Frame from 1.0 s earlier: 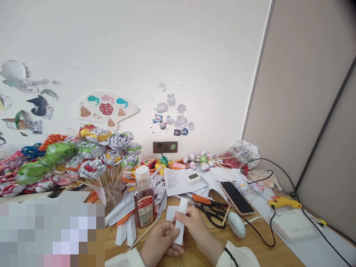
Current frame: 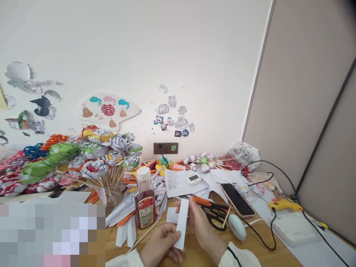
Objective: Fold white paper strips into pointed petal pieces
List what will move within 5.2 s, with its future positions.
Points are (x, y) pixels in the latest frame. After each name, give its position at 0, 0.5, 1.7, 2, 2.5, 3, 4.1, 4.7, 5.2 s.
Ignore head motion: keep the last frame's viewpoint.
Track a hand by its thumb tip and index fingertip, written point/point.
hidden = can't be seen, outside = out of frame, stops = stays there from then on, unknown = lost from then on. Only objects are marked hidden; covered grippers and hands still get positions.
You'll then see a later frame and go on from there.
folded white paper strip: (181, 224) (177, 227) (176, 241) (175, 239) (173, 241) (171, 244) (171, 246) (169, 241) (172, 240)
left hand: (184, 229)/(178, 239) (169, 210)/(174, 211) (176, 223)/(175, 206) (174, 220)/(175, 206) (173, 216)/(175, 222) (175, 216)/(174, 219) (175, 223)/(170, 228) (173, 219)/(170, 222) (167, 208)/(170, 218)
right hand: (192, 198)/(177, 204) (177, 214)/(170, 211) (174, 217)/(172, 217) (175, 221)/(174, 216) (176, 225)/(172, 218) (173, 221)/(173, 217) (176, 217)/(176, 219) (176, 220)/(172, 214) (178, 218)/(174, 218)

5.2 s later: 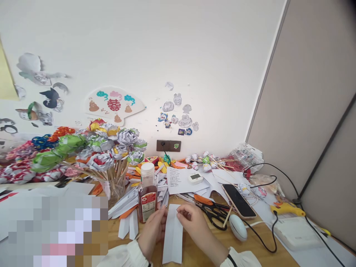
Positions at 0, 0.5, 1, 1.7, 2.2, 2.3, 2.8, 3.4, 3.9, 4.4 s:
folded white paper strip: (173, 235) (173, 237) (175, 240) (171, 239) (176, 240) (175, 240) (174, 243) (175, 243) (178, 244) (177, 247)
left hand: (170, 205)/(172, 214) (177, 215)/(175, 218) (177, 213)/(176, 221) (177, 213)/(174, 218) (177, 214)/(175, 221) (177, 215)/(175, 221) (179, 216)/(175, 224) (181, 220)/(174, 227) (178, 215)/(175, 225) (179, 217)/(177, 228)

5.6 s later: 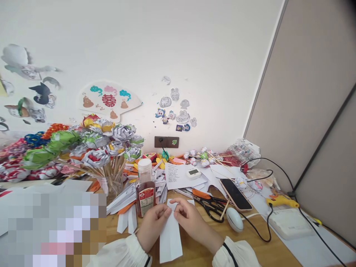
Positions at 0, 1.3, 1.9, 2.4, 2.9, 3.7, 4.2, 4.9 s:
folded white paper strip: (170, 234) (175, 215) (168, 202) (171, 202) (172, 202) (171, 203) (171, 203) (178, 205)
right hand: (176, 213)/(171, 204) (183, 200)/(181, 194) (174, 217)/(173, 217) (177, 210)/(176, 209) (176, 209)/(177, 210) (177, 210)/(177, 209) (178, 207)/(178, 200) (183, 199)/(178, 200)

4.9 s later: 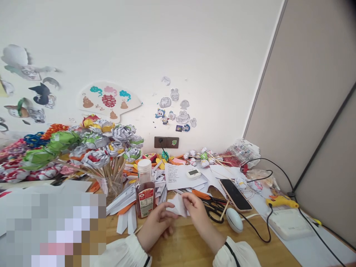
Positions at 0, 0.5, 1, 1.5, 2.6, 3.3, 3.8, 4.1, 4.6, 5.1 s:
folded white paper strip: (177, 205) (174, 222) (176, 226) (176, 224) (174, 231) (176, 231) (175, 233) (175, 235) (173, 237) (170, 234)
left hand: (176, 217)/(173, 207) (177, 214)/(172, 216) (175, 209)/(172, 216) (173, 208)/(171, 214) (171, 208)/(171, 216) (172, 210)/(173, 217) (173, 211)/(174, 213) (173, 211)/(174, 215) (172, 211)/(172, 219) (171, 209)/(170, 214)
right hand: (183, 200)/(178, 201) (180, 207)/(177, 199) (178, 210)/(174, 198) (178, 209)/(172, 202) (176, 209)/(179, 221) (174, 213)/(177, 219) (174, 213)/(178, 219) (173, 214)/(177, 220) stops

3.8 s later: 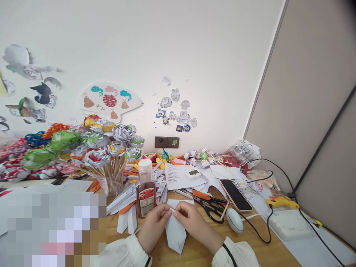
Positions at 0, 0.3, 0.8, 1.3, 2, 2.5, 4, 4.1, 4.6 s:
folded white paper strip: (175, 233) (175, 235) (174, 236) (170, 234) (176, 222) (183, 210) (184, 218) (185, 216) (187, 220)
left hand: (173, 211)/(174, 213) (174, 211)/(174, 215) (173, 210)/(172, 218) (171, 208)/(171, 214) (175, 210)/(169, 217) (178, 203)/(174, 210) (182, 209)/(182, 211) (183, 210)/(183, 212) (184, 212)/(183, 217)
right hand: (174, 213)/(178, 218) (173, 214)/(177, 220) (174, 213)/(178, 221) (175, 213)/(176, 221) (178, 206)/(175, 210) (188, 208)/(187, 207) (194, 216)/(186, 211) (193, 216)/(187, 205) (191, 215)/(188, 215)

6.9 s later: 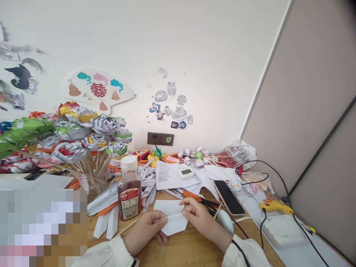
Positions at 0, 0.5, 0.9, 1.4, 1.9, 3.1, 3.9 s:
folded white paper strip: (174, 223) (176, 229) (176, 226) (176, 226) (176, 226) (171, 211) (171, 214)
left hand: (172, 218)/(170, 228) (176, 226)/(166, 236) (175, 223)/(165, 233) (174, 222)/(165, 232) (174, 222)/(165, 231) (170, 213)/(167, 212) (167, 214)/(165, 209)
right hand: (183, 213)/(181, 208) (181, 215)/(181, 206) (184, 208)/(183, 202) (185, 207)/(184, 198) (185, 208)/(184, 198) (178, 218)/(177, 218) (178, 214)/(173, 209)

